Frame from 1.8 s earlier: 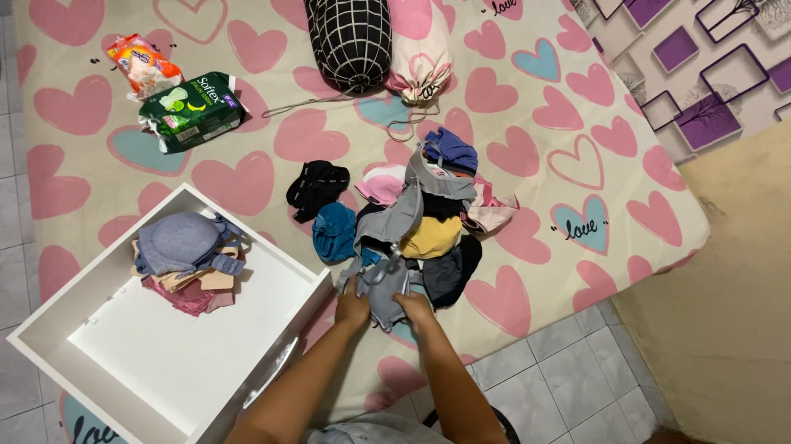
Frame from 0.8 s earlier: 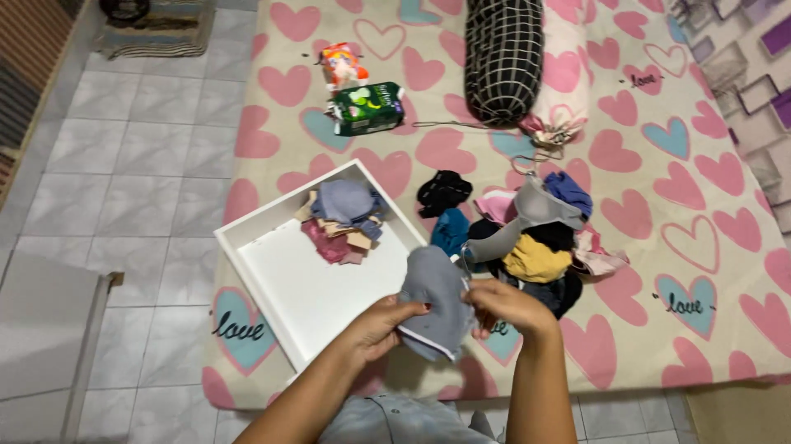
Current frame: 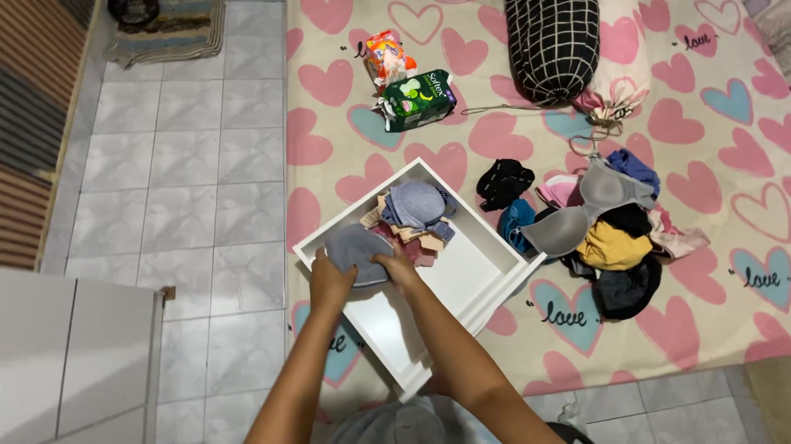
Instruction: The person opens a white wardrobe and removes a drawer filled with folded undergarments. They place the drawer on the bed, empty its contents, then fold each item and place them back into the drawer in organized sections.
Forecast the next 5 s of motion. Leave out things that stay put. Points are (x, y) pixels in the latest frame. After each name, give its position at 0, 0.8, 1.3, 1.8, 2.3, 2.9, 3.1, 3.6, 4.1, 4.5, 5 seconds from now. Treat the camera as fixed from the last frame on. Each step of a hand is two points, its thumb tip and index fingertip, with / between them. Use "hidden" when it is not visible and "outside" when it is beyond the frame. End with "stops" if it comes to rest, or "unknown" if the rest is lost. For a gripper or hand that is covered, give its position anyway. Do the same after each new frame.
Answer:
gray bra with white trim: (357, 253) (324, 246) (352, 245) stops
teal bra: (515, 223) (515, 223) (499, 221) (517, 195) (441, 233) (393, 246) (356, 247) (340, 247) (332, 234) (333, 254) (333, 254)
light gray bra with bow: (586, 210) (586, 210) (586, 210) (586, 210) (586, 210) (586, 210) (586, 210) (586, 210) (586, 210) (545, 201) (580, 209)
left hand: (355, 270)/(326, 252) (363, 262)/(345, 230) (489, 268)/(473, 234) (484, 262)/(470, 239) (440, 222)/(426, 212) (399, 251)/(388, 241) (349, 243)/(337, 239) (368, 274)/(356, 238) (372, 247)/(333, 221) (431, 244)/(399, 221) (555, 226)/(547, 229)
right hand: (372, 258)/(377, 240) (465, 230)/(455, 221) (501, 206)/(508, 196) (522, 199)/(516, 202) (474, 227)/(462, 211) (427, 235)/(403, 233) (379, 239)/(370, 234) (356, 246)/(366, 232) (529, 203)/(520, 202) (520, 216)/(539, 222) (566, 263)/(561, 245)

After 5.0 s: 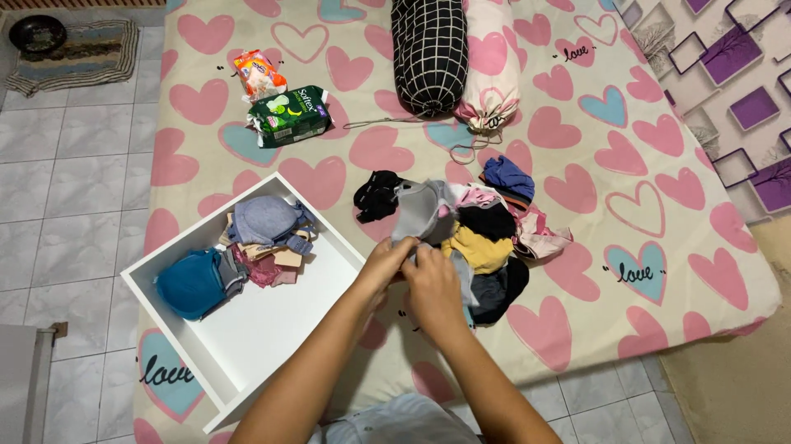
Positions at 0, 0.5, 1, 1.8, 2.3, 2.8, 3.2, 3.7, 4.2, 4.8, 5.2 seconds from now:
light gray bra with bow: (424, 222) (465, 312) (483, 306) (444, 270) (427, 299) (465, 268) (439, 282) (380, 256) (381, 338) (346, 299) (271, 307)
left hand: (412, 241)/(413, 244) (442, 287)/(453, 281) (452, 310)/(451, 307) (440, 265)/(424, 239) (410, 247)/(418, 255) (392, 309)/(400, 241) (419, 259)/(425, 256) (352, 240)/(361, 228) (376, 337)/(385, 317) (335, 281)/(329, 280) (248, 294)/(243, 294)
right hand: (412, 276)/(406, 259) (460, 302)/(452, 290) (495, 267)/(494, 273) (436, 272)/(440, 236) (429, 294)/(424, 301) (499, 246)/(480, 236) (489, 239)/(446, 243) (380, 329)/(370, 315) (397, 281)/(385, 282) (380, 259)/(359, 274) (288, 293)/(298, 275)

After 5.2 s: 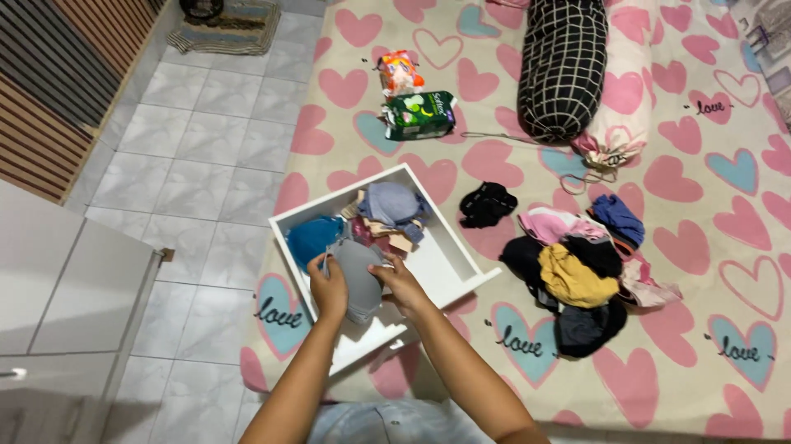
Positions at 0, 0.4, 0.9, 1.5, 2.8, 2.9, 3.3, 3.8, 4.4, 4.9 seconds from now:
light gray bra with bow: (356, 276) (323, 247) (303, 243) (320, 232) (313, 233) stops
pink and white bra: (556, 224) (556, 224) (556, 224) (556, 224) (538, 197) (531, 197) (527, 196) (536, 196) (565, 175) (559, 193)
left hand: (333, 260)/(327, 258) (322, 266)/(308, 262) (354, 283)/(326, 257) (345, 247)/(320, 219) (417, 261)/(399, 235) (426, 257)/(412, 232) (456, 249)/(448, 224) (468, 253)/(466, 230) (496, 217)/(459, 186) (495, 186)/(497, 187)
right hand: (372, 268)/(379, 253) (324, 239)/(327, 213) (311, 248)/(305, 236) (367, 246)/(365, 238) (515, 209)/(542, 197) (503, 214)/(519, 205) (496, 207)/(512, 199) (509, 204)/(534, 204) (528, 214)/(523, 193) (586, 226)/(569, 207)

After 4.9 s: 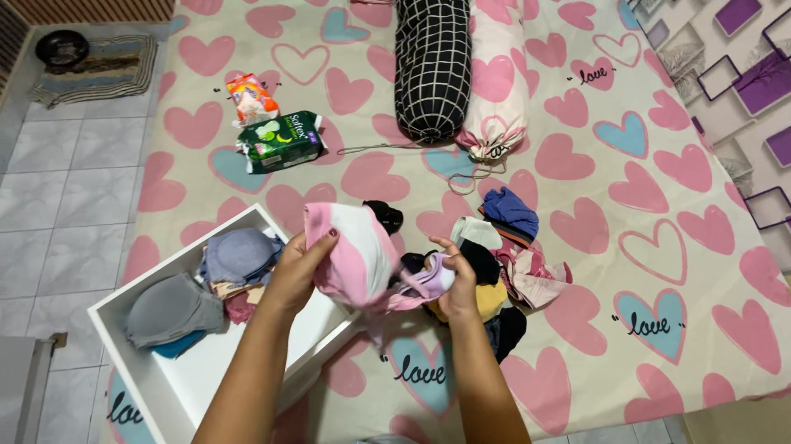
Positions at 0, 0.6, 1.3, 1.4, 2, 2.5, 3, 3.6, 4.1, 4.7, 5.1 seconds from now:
light gray bra with bow: (173, 310) (173, 310) (173, 310) (173, 310) (173, 310) (173, 310) (173, 310) (173, 310) (173, 310) (173, 302) (210, 285)
pink and white bra: (355, 254) (353, 353) (363, 370) (383, 366) (362, 403) (370, 353) (349, 349) (256, 335) (245, 335) (128, 305) (147, 290)
left hand: (328, 237)/(338, 236) (354, 339)/(368, 310) (354, 318)/(345, 289) (330, 298)/(342, 293) (367, 301)/(379, 296) (368, 301)/(394, 309) (325, 319)/(344, 318) (231, 342)/(233, 318) (197, 322)/(228, 318) (90, 300)/(100, 290) (109, 285)/(107, 272)
right hand: (447, 258)/(433, 239) (420, 283)/(428, 274) (389, 334)/(389, 306) (415, 326)/(412, 299) outside (396, 343)/(392, 318) (365, 325)/(372, 316) (299, 311)/(271, 322) (244, 320)/(239, 319) (202, 328)/(184, 277) (246, 301)/(247, 264)

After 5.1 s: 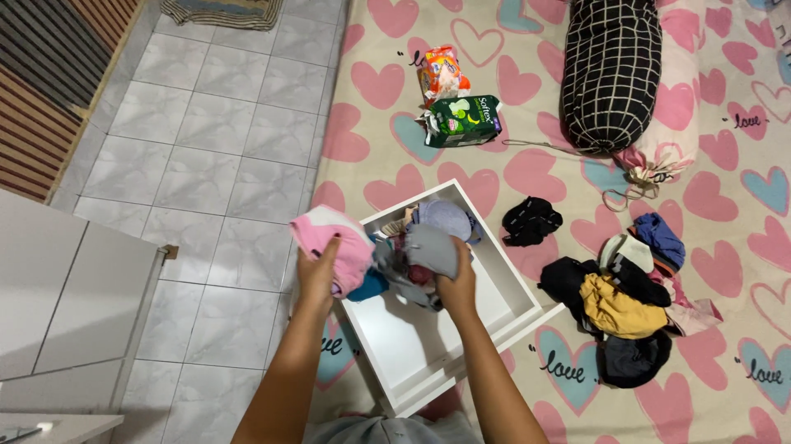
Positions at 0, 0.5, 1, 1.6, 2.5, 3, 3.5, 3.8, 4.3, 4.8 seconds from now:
light gray bra with bow: (426, 255) (459, 233) (385, 253) (383, 260) (394, 253) (394, 256) (402, 247) stops
pink and white bra: (334, 247) (363, 251) (357, 271) stops
cream bra: (625, 252) (625, 252) (625, 252) (625, 252) (625, 252) (625, 252) (625, 252) (625, 252) (625, 252) (636, 234)
yellow underwear: (620, 310) (620, 310) (620, 310) (620, 310) (620, 310) (620, 310) (620, 310) (630, 308) (684, 302) (670, 309)
left hand: (335, 240)/(320, 226) (387, 258)/(342, 251) (360, 275)/(353, 260) (360, 209)/(355, 238) (400, 263)/(384, 237) (396, 250)/(375, 229) (439, 256)/(416, 234) (506, 299)/(491, 272) (569, 271)/(562, 251) (605, 301)/(600, 281)
right hand: (447, 275)/(453, 239) (467, 245)/(487, 217) (406, 279)/(404, 240) (402, 277)/(398, 247) (417, 248)/(426, 222) (423, 243)/(441, 210) (583, 273)/(583, 264) (570, 292)/(576, 273) (638, 304)/(648, 284) (603, 249)/(618, 249)

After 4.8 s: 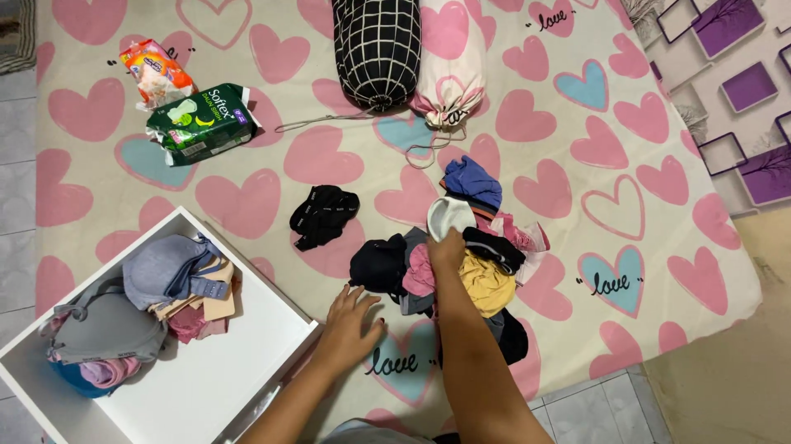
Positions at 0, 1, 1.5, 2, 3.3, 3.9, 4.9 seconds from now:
cream bra: (450, 218) (246, 318) (263, 388) (90, 401) (103, 338) (51, 395) (51, 395)
black padded bra: (378, 265) (378, 265) (378, 265) (378, 265) (378, 265) (384, 275) (314, 350)
left hand: (380, 324)/(378, 300) (208, 334)/(226, 310) (218, 390)/(242, 368) (86, 398)/(93, 387) (151, 334)/(134, 299) (178, 381)/(145, 333) (277, 343)/(340, 340)
right hand: (429, 239)/(446, 234) (294, 388)/(283, 362) (291, 333)/(288, 335) (173, 359)/(160, 360) (212, 296)/(207, 290) (373, 274)/(389, 255) (309, 370)/(296, 330)

